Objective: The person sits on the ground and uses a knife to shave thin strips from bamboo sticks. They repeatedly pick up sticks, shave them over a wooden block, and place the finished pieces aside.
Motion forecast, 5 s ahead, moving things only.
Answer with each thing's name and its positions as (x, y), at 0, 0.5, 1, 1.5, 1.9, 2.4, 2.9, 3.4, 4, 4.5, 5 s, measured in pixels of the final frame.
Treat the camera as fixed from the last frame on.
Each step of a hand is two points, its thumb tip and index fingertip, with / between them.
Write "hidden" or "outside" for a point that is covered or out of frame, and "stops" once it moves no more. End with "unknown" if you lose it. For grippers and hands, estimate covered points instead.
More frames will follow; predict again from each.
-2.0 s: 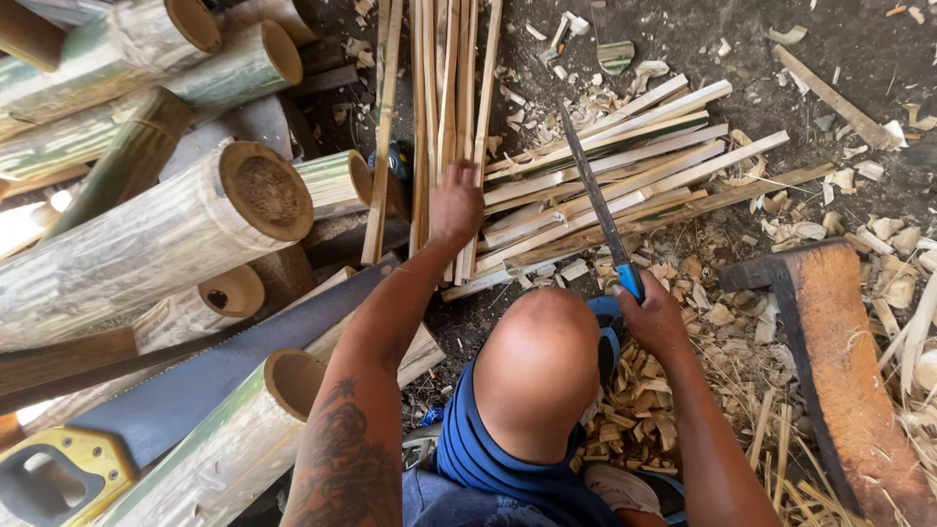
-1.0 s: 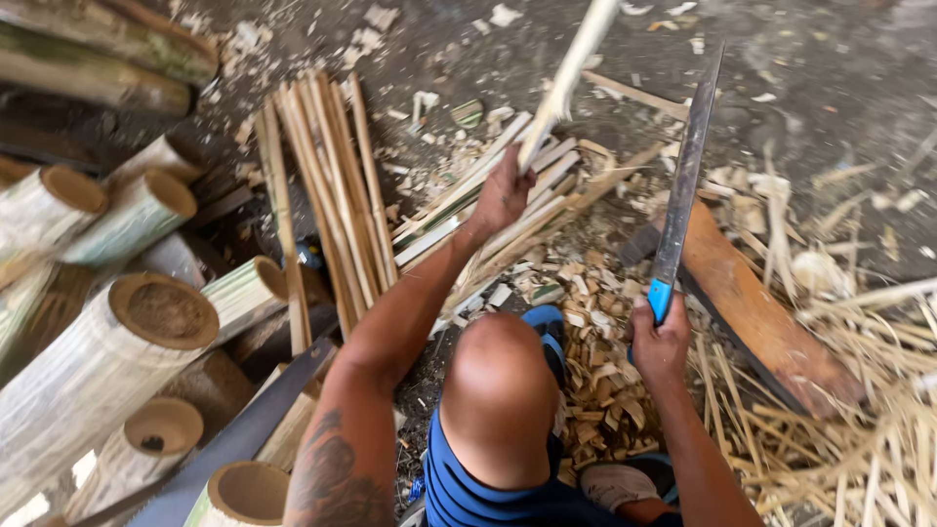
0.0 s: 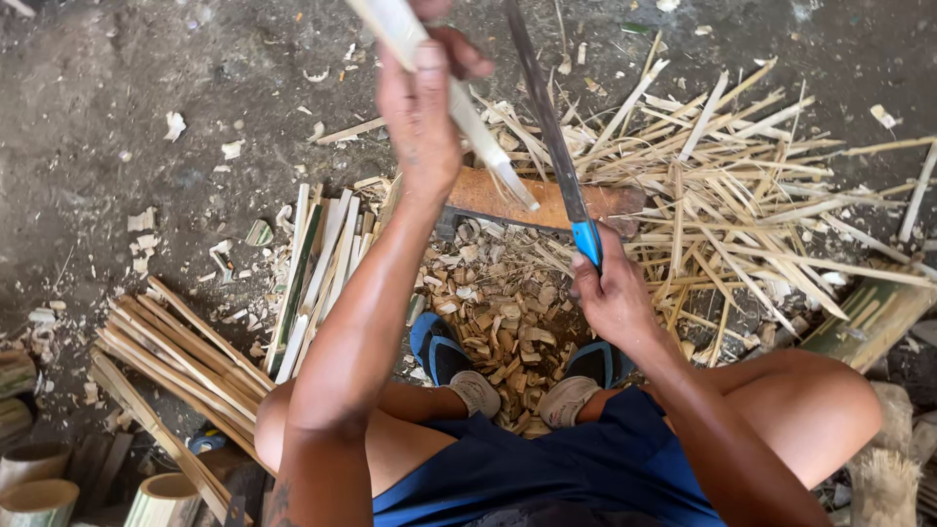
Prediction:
long knife with blue handle: (562, 161) (498, 150) (517, 161) (496, 205) (489, 200) (489, 203) (500, 217) (550, 223) (496, 173) (519, 182) (508, 171)
thick pale bamboo stick: (447, 91) (437, 137) (445, 137) (427, 155) (410, 144) (380, 114) (363, 115) (398, 108) (433, 163) (446, 165) (443, 150)
left hand: (426, 51)/(443, 10) (419, 138)/(443, 112) (426, 148)/(444, 114) (393, 158)/(418, 122) (398, 153)/(428, 121) (365, 135)/(390, 115) (360, 139)/(385, 120) (364, 122)/(367, 53) (444, 161)/(446, 137) (458, 161)/(465, 137) (446, 148)/(460, 129)
right hand: (578, 257)/(587, 222) (550, 255)/(549, 238) (548, 249)/(553, 227) (532, 252)/(538, 233) (510, 259)/(514, 236) (508, 247)/(513, 239) (517, 256)/(526, 237) (552, 277)/(560, 272) (538, 267)/(535, 245) (556, 260)/(552, 241) (549, 266)/(551, 254)

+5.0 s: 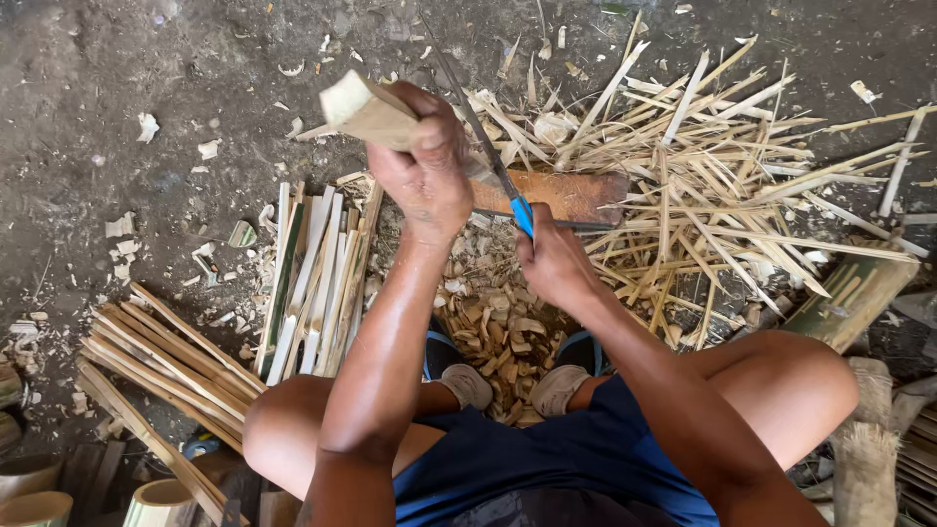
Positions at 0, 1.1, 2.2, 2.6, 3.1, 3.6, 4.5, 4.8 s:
long knife with blue handle: (489, 154) (499, 192) (505, 136) (513, 174) (688, 119) (585, 209) (566, 122) (530, 194)
thick pale bamboo stick: (410, 139) (285, 113) (392, 139) (408, 119) (439, 109) (583, 102) (505, 52) (463, 80)
left hand: (414, 136)/(429, 114) (305, 114)/(340, 111) (350, 122)/(353, 35) (402, 128)/(383, 14) (437, 116)/outside (603, 102)/outside (519, 54)/outside (471, 90)/outside
right hand: (535, 250)/(537, 237) (517, 233)/(527, 221) (553, 245)/(560, 220) (533, 235)/(541, 216) (625, 228)/(633, 192) (565, 229)/(564, 226) (588, 233)/(593, 183) (539, 236)/(544, 226)

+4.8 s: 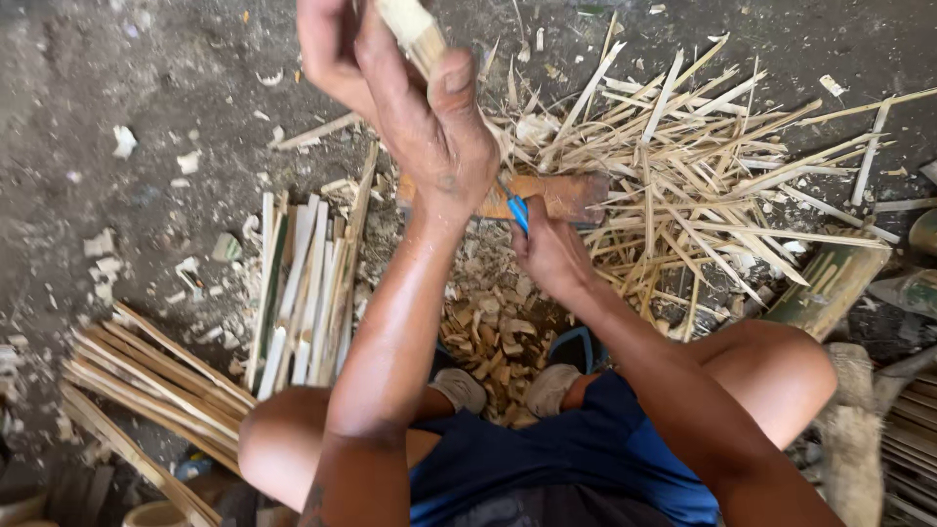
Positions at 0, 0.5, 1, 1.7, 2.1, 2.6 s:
long knife with blue handle: (508, 193) (495, 204) (494, 201) (502, 201) (501, 137) (513, 210)
thick pale bamboo stick: (439, 73) (424, 84) (365, 120) (395, 64) (401, 56) (433, 64)
left hand: (446, 79)/outside (429, 82)/(383, 8) (393, 132)/(403, 102) (446, 73)/(443, 70) (440, 58)/(430, 53) (458, 47)/(438, 44)
right hand: (517, 232)/(522, 223) (507, 228)/(516, 216) (504, 241)/(513, 227) (508, 231)/(519, 226) (514, 206)/(516, 208) (519, 243)/(529, 239)

